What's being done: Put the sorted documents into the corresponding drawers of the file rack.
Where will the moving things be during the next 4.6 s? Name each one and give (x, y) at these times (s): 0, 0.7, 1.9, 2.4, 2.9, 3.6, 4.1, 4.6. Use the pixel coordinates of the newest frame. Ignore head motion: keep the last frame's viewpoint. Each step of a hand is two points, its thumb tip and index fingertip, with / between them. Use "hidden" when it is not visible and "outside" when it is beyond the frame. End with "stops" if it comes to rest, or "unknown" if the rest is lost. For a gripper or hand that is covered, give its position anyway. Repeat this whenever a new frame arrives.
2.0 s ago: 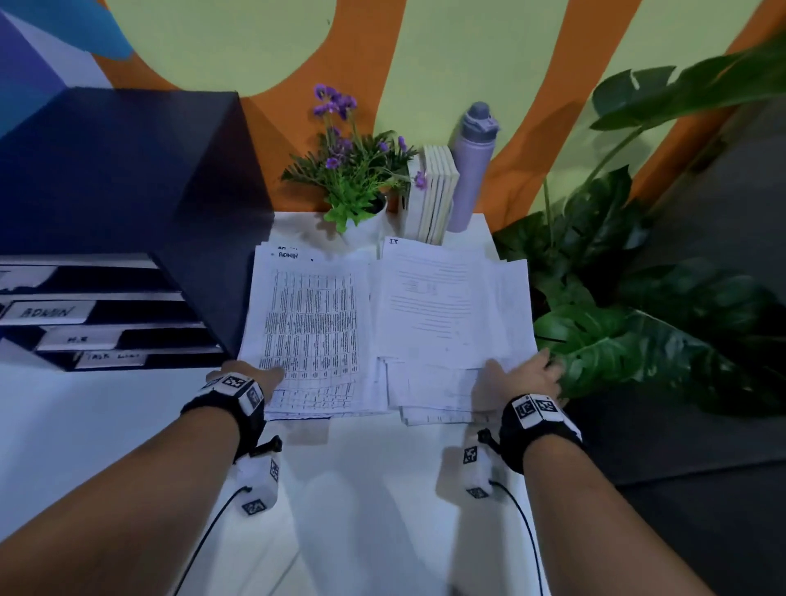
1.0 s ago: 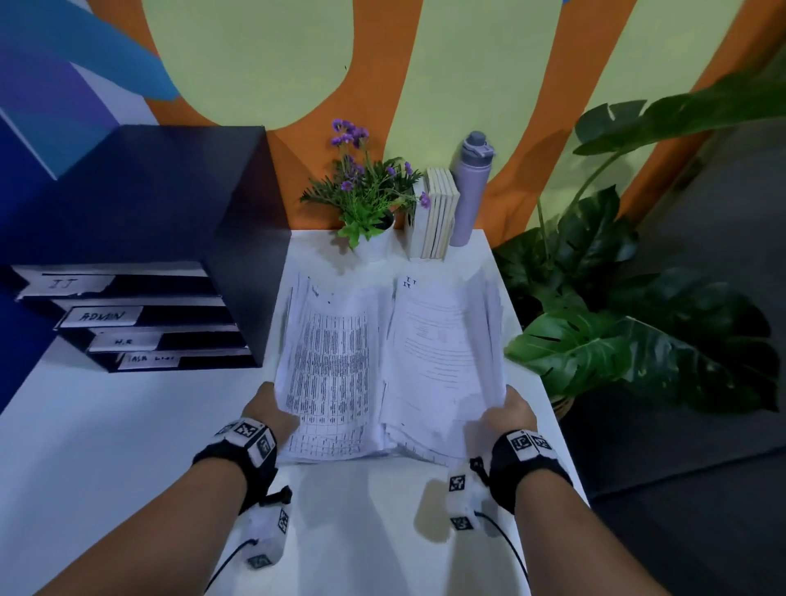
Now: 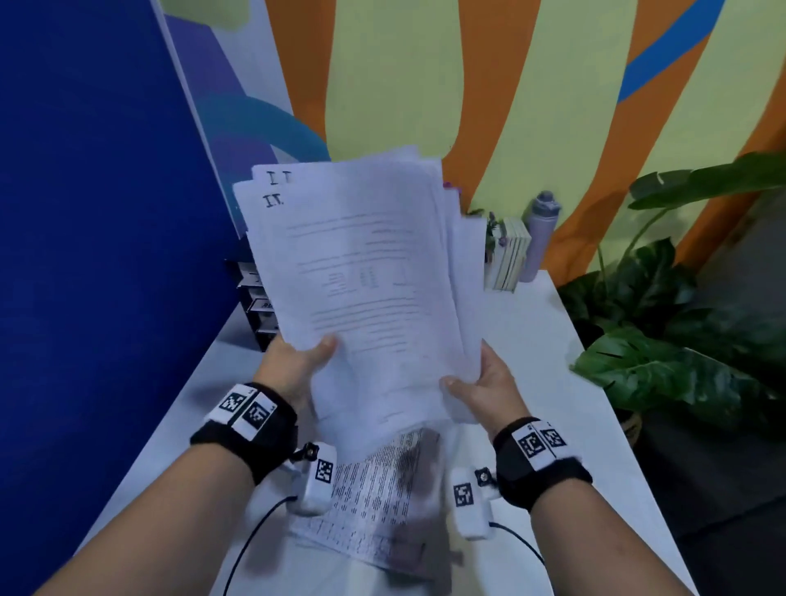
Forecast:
stack of papers marked IT: (366, 295) (355, 408) (353, 401) (358, 393) (355, 395) (357, 394) (325, 389) (281, 348)
left hand: (345, 336)/(334, 319) (290, 421)/(280, 377) (286, 350)/(284, 352) (295, 376)/(293, 349) (290, 345)/(293, 353) (316, 379)/(296, 349) (266, 352)/(261, 337) (231, 375)/(238, 364)
right hand: (442, 375)/(450, 342) (420, 415)/(423, 366) (418, 378)/(407, 341) (417, 385)/(426, 354) (429, 378)/(417, 333) (417, 385)/(417, 341) (388, 360)/(380, 347) (347, 318)/(338, 313)

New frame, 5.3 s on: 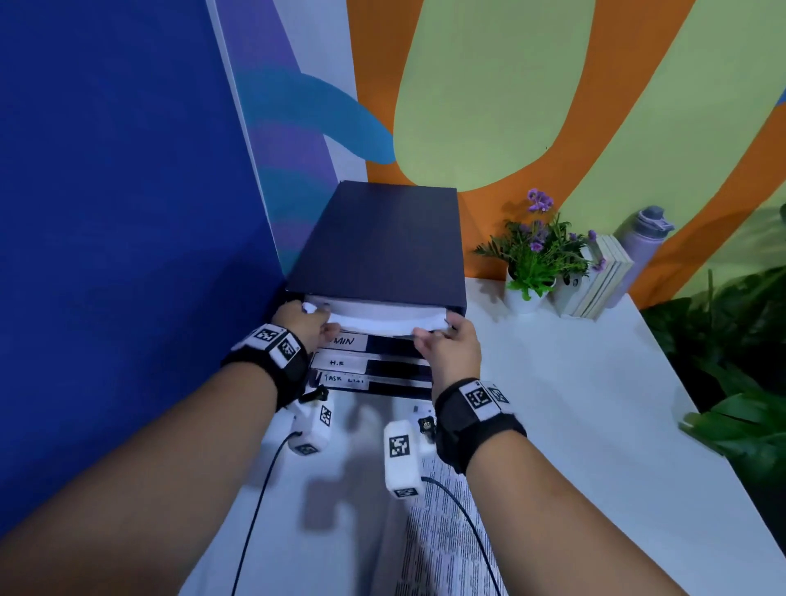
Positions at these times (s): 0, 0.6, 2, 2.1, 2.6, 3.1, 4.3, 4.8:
stack of printed tables marked ADMIN: (440, 535) (440, 535) (442, 416) (446, 436) (455, 458) (441, 443) (370, 404) (380, 352)
left hand: (325, 314)/(325, 315) (342, 365)/(340, 343) (432, 463)/(404, 445) (447, 475)/(401, 457) (405, 424)/(408, 429) (401, 488)/(386, 428) (318, 464)/(321, 441) (333, 343)/(331, 341)
right hand: (433, 337)/(442, 318) (456, 382)/(452, 361) (554, 489)/(555, 447) (554, 491)/(562, 445) (585, 461)/(581, 401) (556, 482)/(573, 413) (443, 393)/(434, 389) (438, 366)/(432, 352)

